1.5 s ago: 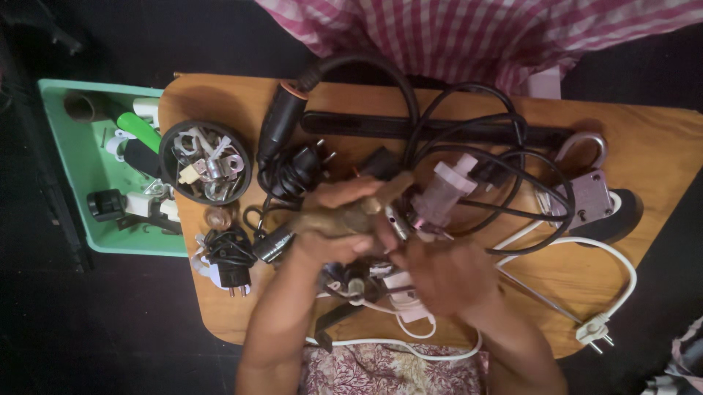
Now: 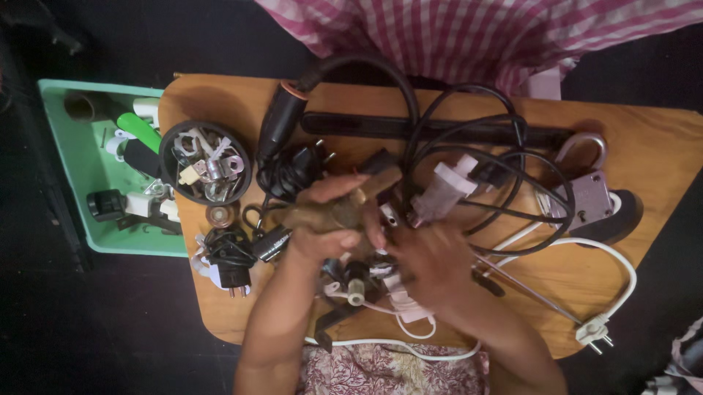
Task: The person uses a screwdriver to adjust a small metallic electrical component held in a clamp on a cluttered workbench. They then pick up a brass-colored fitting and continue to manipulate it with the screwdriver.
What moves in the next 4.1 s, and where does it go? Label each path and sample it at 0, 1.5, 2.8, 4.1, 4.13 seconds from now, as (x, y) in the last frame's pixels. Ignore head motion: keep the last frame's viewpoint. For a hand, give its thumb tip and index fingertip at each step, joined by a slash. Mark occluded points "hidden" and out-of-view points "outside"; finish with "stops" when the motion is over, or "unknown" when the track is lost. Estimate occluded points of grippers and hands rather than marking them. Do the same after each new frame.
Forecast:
brass tap with T-handle: (338, 213) (347, 214) (343, 204) (352, 206) (350, 204)
left hand: (354, 247)/(367, 185) (376, 251)/(382, 181) (376, 254)/(376, 175) (359, 266)/(380, 193) (349, 258)/(375, 189)

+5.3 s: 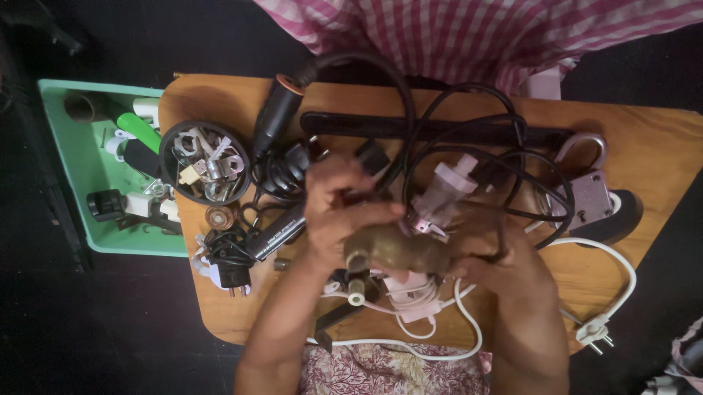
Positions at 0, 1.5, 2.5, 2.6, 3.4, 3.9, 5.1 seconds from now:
brass tap with T-handle: (395, 248) (432, 235) (435, 227) (432, 216) (409, 214) (376, 207) (385, 215)
dark bent metal rod tool: (500, 233) (517, 387) (573, 224) (579, 227) (502, 301) (457, 314) (514, 265)
left hand: (407, 276)/(393, 208) (422, 253)/(439, 223) (394, 263)/(421, 204) (386, 256)/(416, 200) (382, 221)/(411, 192) (334, 185)/(374, 173) (399, 231)/(395, 202)
right hand: (455, 261)/(453, 249) (560, 373)/(544, 299) (515, 237)/(497, 232) (531, 240)/(500, 232) (425, 256)/(420, 248) (454, 259)/(462, 254) (459, 272)/(449, 254)

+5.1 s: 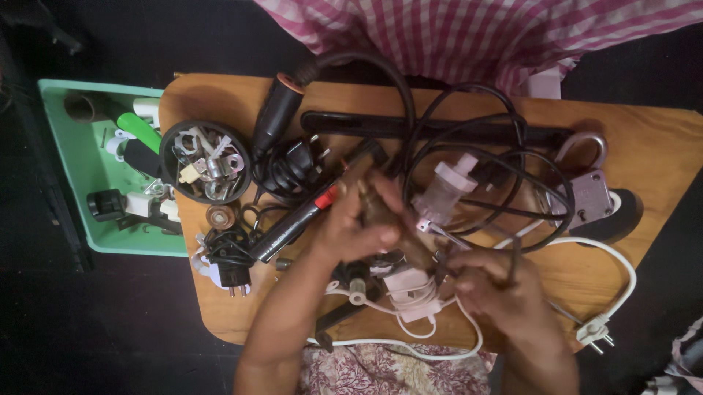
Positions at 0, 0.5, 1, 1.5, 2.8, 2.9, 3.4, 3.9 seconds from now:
dark bent metal rod tool: (513, 267) (496, 289) (478, 313) (494, 283) (499, 228) (499, 219) (496, 232) (494, 235)
left hand: (398, 233)/(394, 204) (396, 216)/(391, 189) (402, 220)/(392, 195) (400, 226)/(391, 186) (396, 219)/(387, 195) (396, 219)/(389, 193) (404, 227)/(391, 189) (392, 238)/(385, 210)
right hand: (458, 274)/(448, 256) (459, 259)/(474, 244) (459, 264)/(466, 250) (454, 261)/(453, 248) (446, 244)/(472, 226) (443, 243)/(468, 231) (448, 266)/(457, 249) (462, 258)/(481, 210)

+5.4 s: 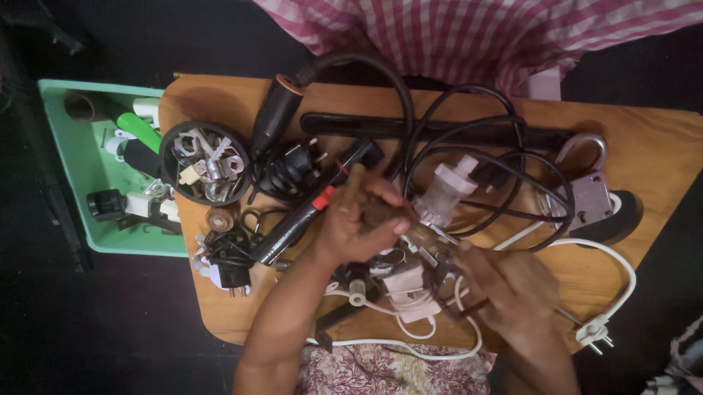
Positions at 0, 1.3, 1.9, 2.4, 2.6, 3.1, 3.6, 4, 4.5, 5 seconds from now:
brass tap with T-handle: (382, 214) (378, 218) (375, 229) (371, 228) (366, 224) (377, 226) (371, 211) stops
dark bent metal rod tool: (475, 307) (478, 299) (494, 270) (486, 286) (450, 323) (504, 250) (478, 301) (454, 349) (485, 335) (431, 329)
left hand: (402, 224)/(392, 195) (400, 227)/(385, 191) (402, 231)/(383, 203) (393, 233)/(383, 211) (396, 223)/(382, 204) (400, 231)/(381, 190) (373, 222)/(372, 194) (347, 217)/(372, 194) (345, 206)/(370, 187) (361, 216)/(374, 188)
right hand: (461, 263)/(469, 247) (460, 255)/(469, 238) (455, 271)/(453, 249) (445, 279)/(442, 257) (459, 267)/(455, 258) (486, 259)/(473, 235) (464, 288)/(471, 254) (451, 293)/(451, 273) (456, 292)/(459, 266) (447, 295)/(458, 274)

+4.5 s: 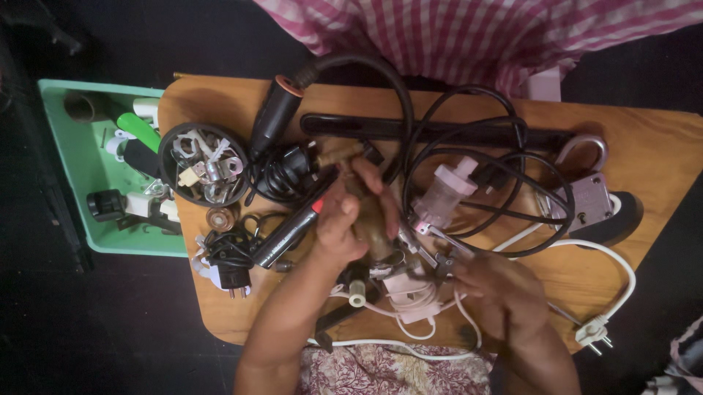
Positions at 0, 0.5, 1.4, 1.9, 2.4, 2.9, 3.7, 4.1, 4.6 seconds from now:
brass tap with T-handle: (368, 213) (372, 213) (376, 217) (379, 215) (375, 221) (382, 246) (380, 261) (383, 249) (372, 241)
dark bent metal rod tool: (489, 335) (435, 328) (487, 315) (482, 290) (457, 335) (511, 276) (507, 298) (509, 265) (497, 263)
left hand: (348, 206)/(373, 187) (365, 216)/(377, 187) (403, 238)/(382, 189) (402, 233)/(387, 200) (399, 237)/(388, 207) (404, 255)/(393, 219) (414, 263)/(368, 237) (409, 259)/(400, 234) (384, 250)/(376, 224)
right hand: (459, 291)/(462, 266) (450, 295)/(461, 273) (459, 287)/(459, 269) (460, 270)/(479, 249) (449, 286)/(447, 274) (458, 301)/(446, 284) (460, 307)/(453, 287) (467, 277)/(453, 260) (449, 282)/(492, 236)

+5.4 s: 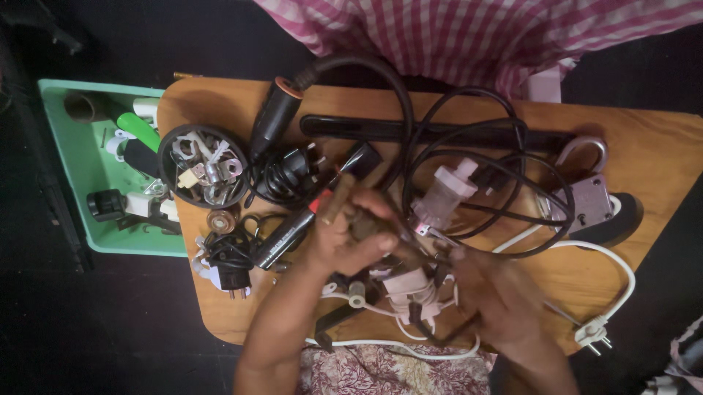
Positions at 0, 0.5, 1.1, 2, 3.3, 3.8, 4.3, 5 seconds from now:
brass tap with T-handle: (371, 228) (371, 221) (375, 243) (379, 242) (383, 247) (388, 225) (384, 220) (384, 226)
dark bent metal rod tool: (456, 331) (456, 330) (498, 300) (499, 290) (506, 258) (506, 225) stops
left hand: (395, 242)/(362, 177) (391, 233)/(384, 205) (391, 260)/(384, 206) (401, 257)/(366, 194) (413, 255)/(401, 229) (416, 254)/(423, 224) (405, 248)/(419, 223) (416, 251)/(427, 229)
right hand: (459, 278)/(466, 258) (449, 282)/(454, 257) (447, 318)/(444, 296) (444, 304)/(442, 280) (460, 281)/(445, 268) (466, 238)/(455, 232) (475, 267)/(456, 247) (471, 260)/(451, 244)

